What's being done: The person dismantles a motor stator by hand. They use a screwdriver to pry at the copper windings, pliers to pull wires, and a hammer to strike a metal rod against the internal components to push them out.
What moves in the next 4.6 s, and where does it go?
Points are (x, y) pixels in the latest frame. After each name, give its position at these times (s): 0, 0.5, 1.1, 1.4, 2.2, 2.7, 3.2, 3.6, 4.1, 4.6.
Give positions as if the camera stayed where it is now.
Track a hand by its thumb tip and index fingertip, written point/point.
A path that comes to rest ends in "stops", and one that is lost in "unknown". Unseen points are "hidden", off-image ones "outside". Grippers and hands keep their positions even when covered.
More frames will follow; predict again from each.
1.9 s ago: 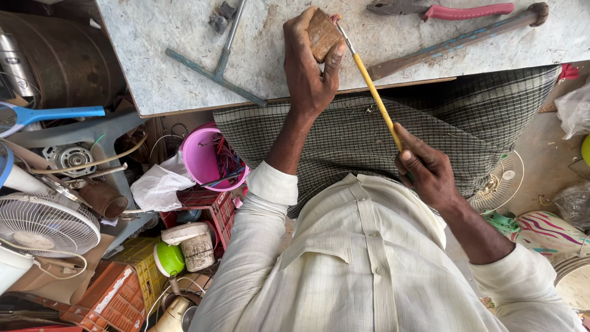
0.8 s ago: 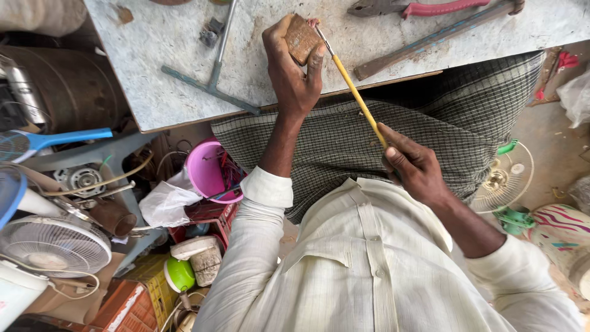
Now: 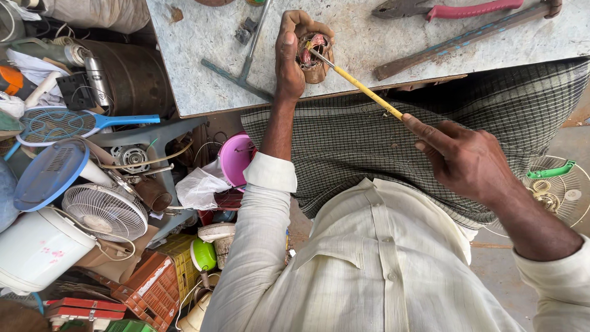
rusty motor stator with copper windings: (315, 55) (308, 44) (307, 46) (308, 45) (319, 41) (320, 44) (322, 41) (328, 40) (329, 38) (323, 30)
long yellow screwdriver with green handle: (382, 102) (363, 107) (357, 108) (373, 83) (396, 72) (385, 93) (379, 98) (407, 83) (415, 73) (393, 74)
left hand: (288, 38)/(310, 27) (279, 44)/(290, 29) (283, 46)/(288, 30) (276, 45)/(289, 3) (348, 56)/(313, 17) (348, 62)/(304, 18) (349, 38)/(312, 18) (343, 45)/(316, 13) (346, 49)/(320, 3) (342, 40)/(319, 1)
right hand: (422, 149)/(409, 117) (387, 155)/(385, 128) (380, 150)/(376, 116) (416, 136)/(399, 97) (449, 126)/(430, 88) (432, 147)/(407, 109) (410, 156)/(400, 120) (449, 138)/(435, 98) (468, 113)/(448, 80) (444, 129)/(419, 95)

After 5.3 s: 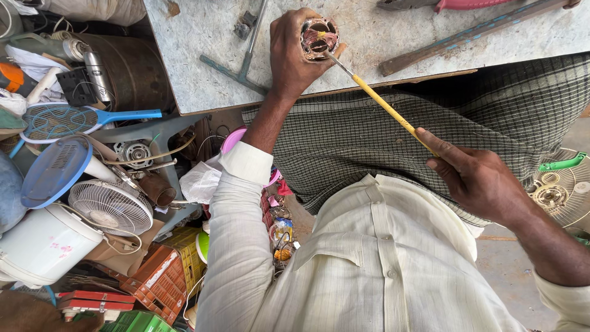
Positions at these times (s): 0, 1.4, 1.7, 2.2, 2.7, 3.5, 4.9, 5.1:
rusty motor stator with copper windings: (319, 40) (318, 33) (311, 28) (310, 30) (313, 30) (325, 26) (316, 46) (314, 47)
long yellow screwdriver with green handle: (395, 114) (378, 109) (369, 104) (365, 104) (369, 98) (425, 53) (398, 108) (397, 107)
left hand: (347, 48)/(315, 16) (345, 33)/(307, 11) (341, 26)/(297, 11) (338, 24)/(292, 13) (335, 23)/(295, 11) (338, 32)/outside (300, 51)/(299, 17) (297, 52)/(298, 19)
right hand: (430, 169)/(421, 128) (408, 160)/(403, 127) (395, 155)/(392, 124) (390, 154)/(387, 120) (395, 151)/(391, 117) (463, 84)/(441, 55) (428, 162)/(424, 124) (427, 161)/(422, 124)

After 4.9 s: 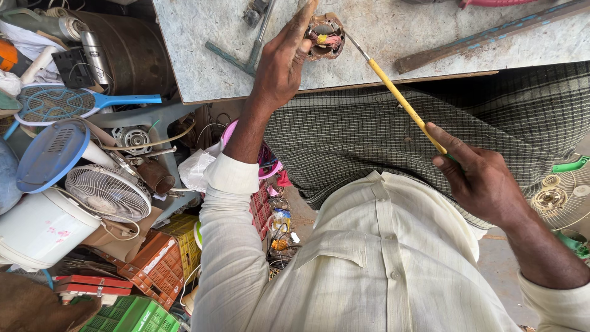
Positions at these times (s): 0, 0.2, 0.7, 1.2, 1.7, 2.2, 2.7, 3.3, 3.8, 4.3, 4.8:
rusty motor stator with copper windings: (325, 37) (324, 38) (324, 39) (323, 43) (319, 52) (323, 50) (325, 37) (335, 23) (352, 14) stops
long yellow screwdriver with green handle: (407, 107) (406, 105) (407, 106) (404, 107) (402, 111) (406, 110) (431, 100) (419, 105) (426, 105) (437, 106) (429, 106)
left hand: (308, 41)/(309, 5) (305, 43)/(308, 7) (317, 52)/(307, 11) (314, 61)/(302, 21) (296, 66)/(301, 33) (332, 70)/(312, 28) (327, 37)/(313, 32) (331, 18)/outside (371, 48)/outside (359, 30)/outside (368, 41)/outside
right hand: (434, 164)/(433, 125) (433, 162)/(431, 124) (433, 162)/(431, 124) (431, 163)/(428, 127) (430, 168)/(426, 132) (437, 165)/(434, 131) (452, 159)/(455, 123) (447, 160)/(445, 126) (452, 159)/(451, 125) (460, 161)/(461, 127) (451, 158)/(452, 123)

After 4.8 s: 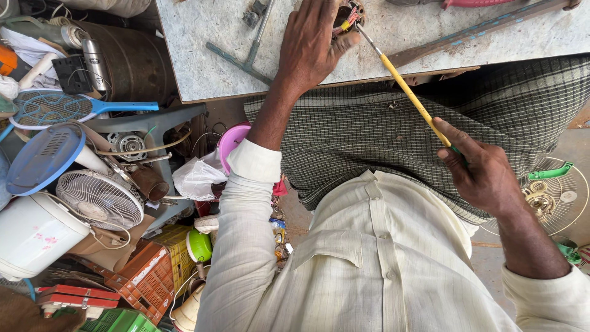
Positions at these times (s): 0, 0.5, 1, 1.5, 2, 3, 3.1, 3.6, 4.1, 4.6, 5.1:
rusty motor stator with copper windings: (348, 17) (346, 17) (350, 7) outside outside outside outside outside outside outside outside
long yellow screwdriver with green handle: (418, 104) (408, 93) (406, 87) (400, 75) (387, 73) (409, 68) (407, 66) (403, 67) (385, 76) (381, 66) (376, 60)
left hand: (360, 44)/outside (360, 35)/outside (345, 34)/outside (358, 16)/outside (353, 3)/outside (344, 18)/outside (339, 21)/outside (343, 26)/outside (337, 24)/outside outside outside
right hand: (439, 153)/(439, 120) (427, 138)/(426, 108) (434, 132)/(425, 106) (423, 124)/(416, 99) (404, 127)/(403, 100) (441, 117)/(432, 88) (443, 112)/(431, 82) (433, 119)/(430, 86) (404, 125)/(403, 94) (393, 121)/(395, 91) (382, 118)/(388, 89)

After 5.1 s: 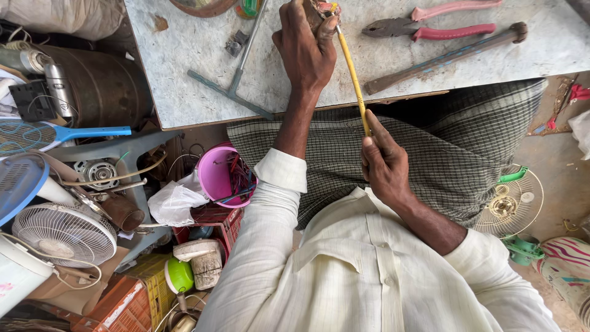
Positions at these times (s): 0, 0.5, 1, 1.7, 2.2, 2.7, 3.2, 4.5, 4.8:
rusty motor stator with copper windings: (322, 13) (322, 20) (328, 8) (317, 45) (310, 49) (309, 50) (319, 63) (316, 52) (323, 53)
long yellow screwdriver with green handle: (357, 88) (358, 96) (364, 105) (464, 44) outside stops
pink-handled pliers: (419, 25) (419, 25) (419, 25) (419, 25) (428, 31) (394, 67) (354, 102) (338, 102) (340, 103)
left hand: (333, 23)/outside (333, 21)/(306, 0) (341, 10)/outside (319, 61)/(299, 20) (315, 70)/(290, 32) (318, 73)/(287, 34) (330, 90)/(311, 40) (315, 47)/(336, 43) (323, 53)/(340, 45)
right hand: (366, 141)/(370, 113) (364, 142)/(367, 114) (363, 147)/(368, 117) (477, 83)/(491, 71) (433, 53)/(437, 9) (388, 85)/(383, 80) (368, 133)/(358, 110) (348, 144)/(327, 122) (350, 145)/(325, 123)

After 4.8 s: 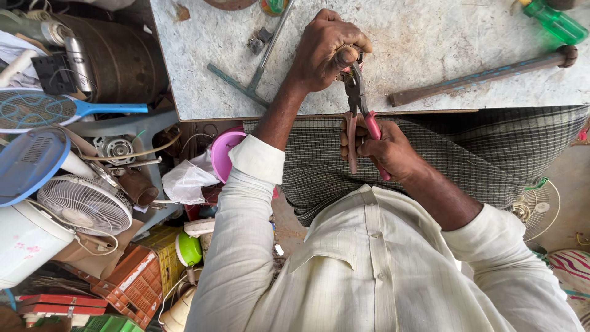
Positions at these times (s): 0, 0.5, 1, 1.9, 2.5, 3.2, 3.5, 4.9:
rusty motor stator with copper windings: (348, 61) (353, 64) (357, 49) (351, 64) (338, 74) (338, 77) (340, 76) (343, 76)
pink-handled pliers: (360, 110) (370, 126) (415, 130) (438, 111) (387, 71) (370, 77) (366, 79) (369, 42)
left hand: (349, 64)/(367, 51) (374, 72)/(367, 58) (381, 43)/(374, 43) (372, 80)/(335, 34) (370, 80)/(338, 57) (366, 81)/(340, 55) (369, 74)/(341, 52) (364, 74)/(343, 52)
right hand: (365, 154)/(343, 129) (373, 134)/(351, 126) (447, 186)/(456, 80) (450, 101)/(467, 44) (453, 33)/(429, 14) unknown

